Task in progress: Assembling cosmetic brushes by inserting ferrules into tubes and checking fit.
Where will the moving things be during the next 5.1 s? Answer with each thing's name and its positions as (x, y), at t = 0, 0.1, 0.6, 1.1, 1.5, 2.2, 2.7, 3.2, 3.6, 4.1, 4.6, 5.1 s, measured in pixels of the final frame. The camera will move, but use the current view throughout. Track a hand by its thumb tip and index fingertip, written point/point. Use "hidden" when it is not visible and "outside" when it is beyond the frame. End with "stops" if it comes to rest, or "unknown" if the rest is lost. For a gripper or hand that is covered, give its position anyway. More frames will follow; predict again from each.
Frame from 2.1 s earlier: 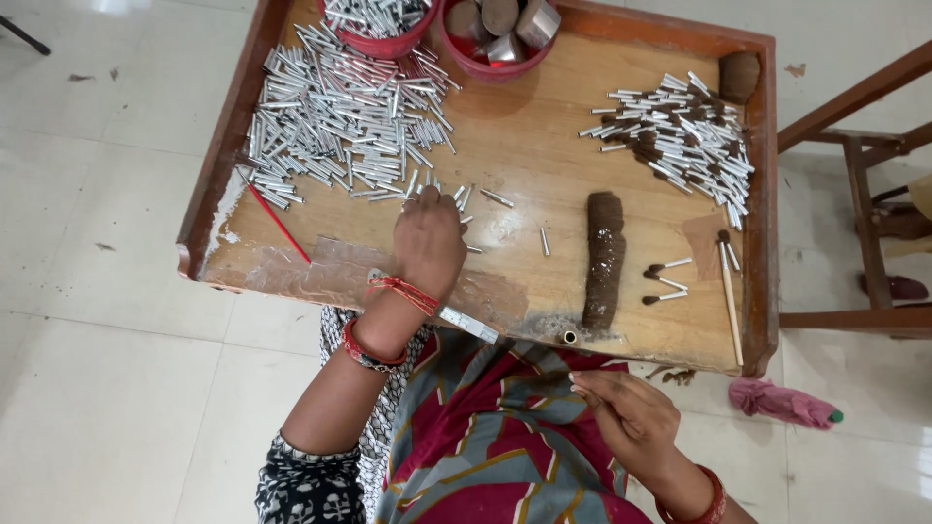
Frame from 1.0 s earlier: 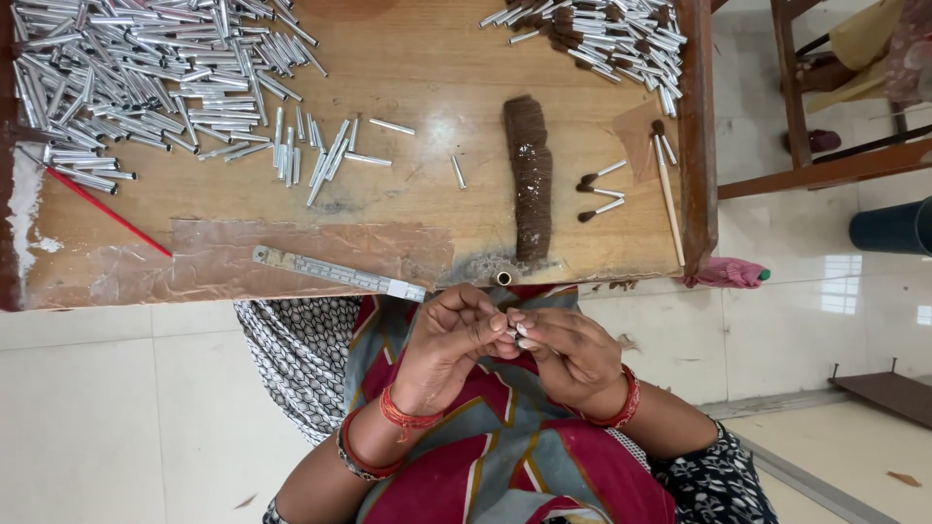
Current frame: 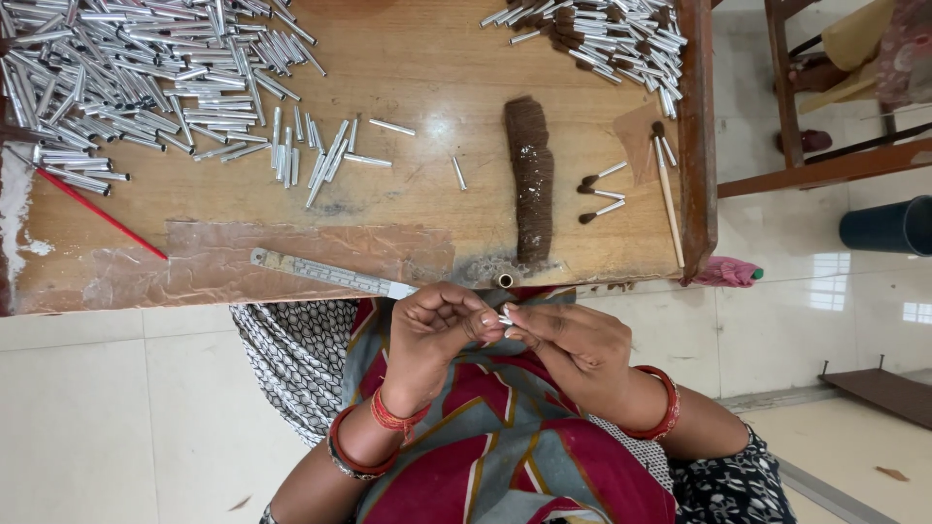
silver metal ferrule tube: (501, 320) (502, 322) (505, 324) (509, 329) (510, 323) (509, 313) (465, 270) (470, 274) (479, 280) (486, 277) (504, 289) (522, 301)
wooden stick with metal tip: (668, 201) (668, 201) (668, 201) (668, 201) (668, 201) (668, 201) (670, 194) (555, 312) (551, 312) (553, 314) (671, 209) (671, 209)
tuft of brown bristles: (513, 323) (512, 325) (521, 330) (527, 335) (527, 326) (535, 322) hidden hidden hidden hidden hidden hidden
left hand: (486, 317)/(478, 308) (485, 319)/(479, 310) (491, 325)/(483, 309) (490, 328)/(486, 317) (486, 325)/(481, 315) (500, 320)/(501, 304) (465, 274)/(469, 266) (468, 275)/(470, 267) (481, 287)/(477, 276) (486, 285)/(482, 272) (515, 307)/(513, 292) (520, 320)/(514, 310)
right hand: (520, 334)/(512, 309) (520, 335)/(512, 308) (527, 347)/(526, 316) (525, 353)/(534, 317) (509, 365)/(525, 313) (543, 320)/(551, 300) (663, 188)/(680, 160) (554, 316)/(524, 293) (544, 316)/(521, 292) (540, 311)/(529, 292) (572, 274)/(568, 260) (531, 306)/(533, 298)

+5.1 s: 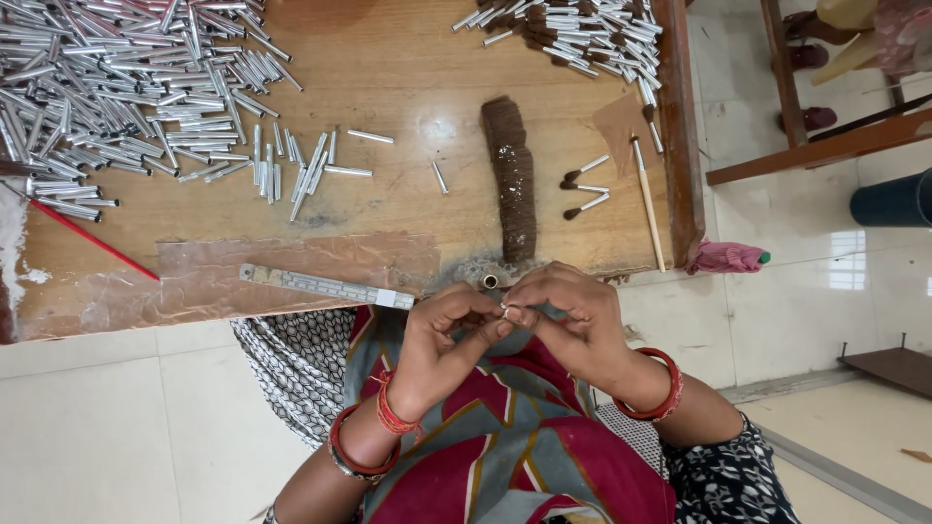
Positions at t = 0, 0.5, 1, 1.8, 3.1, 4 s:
silver metal ferrule tube: (504, 307) (508, 306) (481, 327) (427, 309) (482, 328) (611, 186)
tuft of brown bristles: hidden hidden (469, 327) (417, 304) hidden (588, 187)
left hand: (503, 326)/(497, 316) (506, 328)/(502, 313) (468, 374)/(475, 351) (377, 319)/(372, 296) (487, 351)/(486, 342) (522, 244)/(527, 234)
right hand: (512, 312)/(513, 304) (518, 311)/(520, 304) (492, 336)/(488, 322) (449, 324)/(431, 306) (491, 334)/(489, 327) (567, 289)/(536, 270)

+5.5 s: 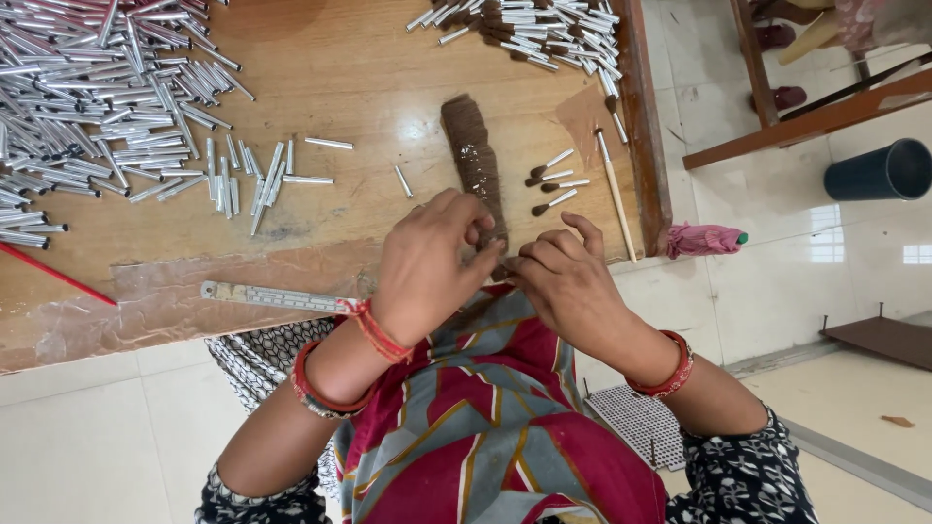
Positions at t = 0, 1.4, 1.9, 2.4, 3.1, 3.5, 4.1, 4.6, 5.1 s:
small brass shaping cup: (462, 285) (462, 285) (465, 291) (474, 292) (474, 301) (484, 282) (484, 288) (480, 289) (476, 284)
tuft of brown bristles: (498, 266) (487, 340) (484, 294) (477, 291) (473, 298) (484, 281) (484, 287) (480, 288) (476, 282)
left hand: (496, 246)/(480, 230) (487, 347)/(490, 346) (461, 302)/(458, 278) (464, 306)/(470, 288) (467, 315)/(454, 264) (445, 275)/(447, 241) (452, 292)/(441, 274) (479, 310)/(455, 284) (468, 298)/(462, 281)
right hand: (523, 285)/(512, 270) (500, 353)/(493, 338) (505, 296)/(500, 287) (494, 302)/(487, 283) (488, 324)/(475, 290) (491, 296)/(486, 271) (484, 299)/(479, 275) (490, 302)/(474, 275) (491, 305)/(477, 264)

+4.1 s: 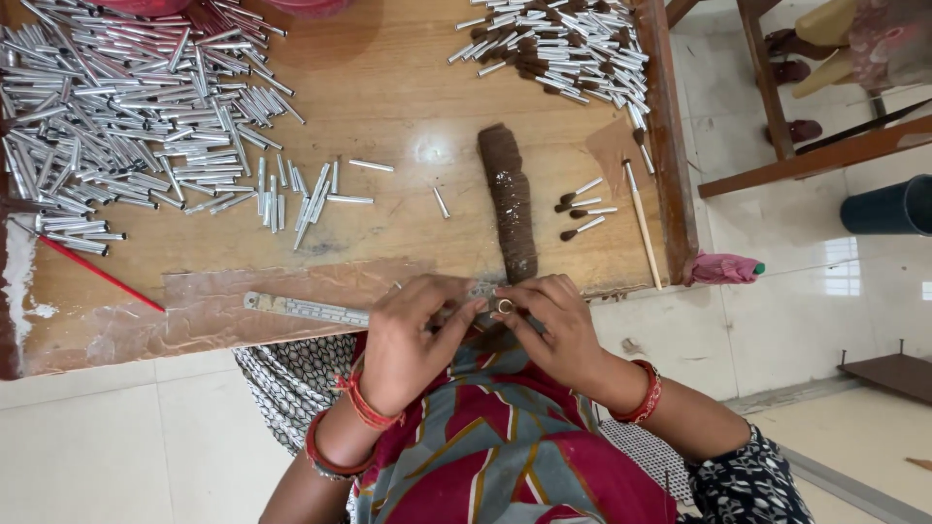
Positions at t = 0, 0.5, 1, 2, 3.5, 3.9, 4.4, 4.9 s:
silver metal ferrule tube: (441, 202) (441, 202) (441, 202) (441, 202) (441, 202) (432, 200) (494, 297) (503, 354)
tuft of brown bristles: (504, 304) (501, 305) (497, 299) (504, 338) (506, 363) (518, 347) (512, 335) (510, 357)
left hand: (476, 307)/(466, 289) (500, 325)/(479, 299) (489, 314)/(484, 297) (499, 346)/(511, 344) (501, 360)/(501, 364) (448, 212)/(424, 211) (485, 309)/(494, 280) (485, 343)/(481, 335)
right hand: (504, 316)/(500, 292) (509, 320)/(495, 292) (510, 321)/(499, 282) (524, 338)/(518, 328) (524, 366)/(514, 353) (534, 350)/(523, 340) (531, 342)/(522, 331) (521, 360)/(519, 350)

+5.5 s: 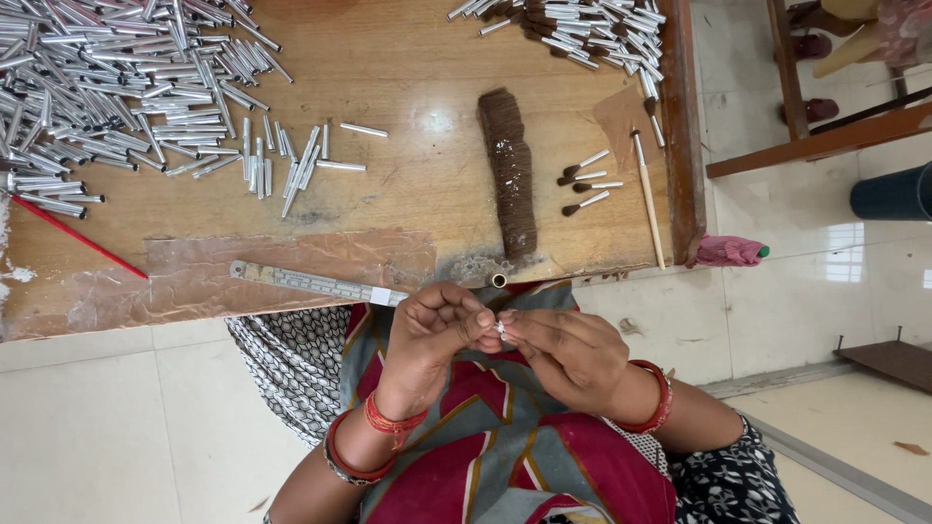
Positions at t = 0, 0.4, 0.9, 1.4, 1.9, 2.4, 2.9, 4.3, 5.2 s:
silver metal ferrule tube: (497, 329) (495, 320) (491, 323) (496, 329) (495, 319) (488, 318) (446, 279) (445, 264) (501, 300)
wooden stick with metal tip: (650, 201) (650, 201) (650, 201) (650, 201) (650, 201) (650, 201) (652, 191) (599, 245) (657, 177)
left hand: (482, 317)/(481, 312) (479, 317)/(474, 308) (476, 322)/(470, 311) (480, 327)/(478, 318) (475, 324)/(472, 313) (483, 325)/(482, 305) (445, 286)/(443, 275) (450, 281)/(442, 264) (503, 319)/(495, 309)
right hand: (518, 338)/(512, 321) (516, 333)/(507, 312) (504, 356)/(512, 290) (519, 347)/(513, 323) (504, 358)/(513, 309) (510, 334)/(505, 315) (649, 184)/(676, 144) (602, 273)/(578, 232) (507, 304)/(514, 296)

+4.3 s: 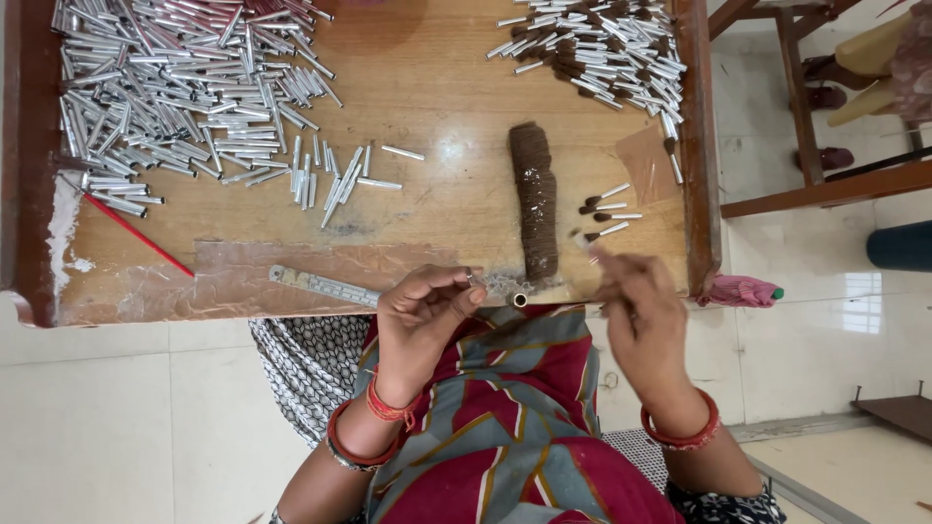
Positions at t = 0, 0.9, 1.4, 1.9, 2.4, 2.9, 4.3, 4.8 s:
silver metal ferrule tube: (472, 281) (522, 319) (529, 319) (509, 333) (459, 320) (446, 314) hidden hidden
wooden stick with metal tip: (617, 274) (675, 214) stops
left hand: (475, 298)/(468, 281) (522, 337)/(516, 327) (523, 341)/(521, 329) (501, 347)/(484, 330) (415, 328)/(408, 313) (395, 325)/(397, 301) (546, 269)/(549, 260) (544, 272)/(545, 257)
right hand: (619, 300)/(598, 259) (528, 323)/(535, 316) (535, 323)/(538, 319) (508, 344)/(515, 330) (480, 334)/(462, 315) (464, 332)/(447, 314) (592, 299)/(563, 279) (564, 296)/(557, 285)

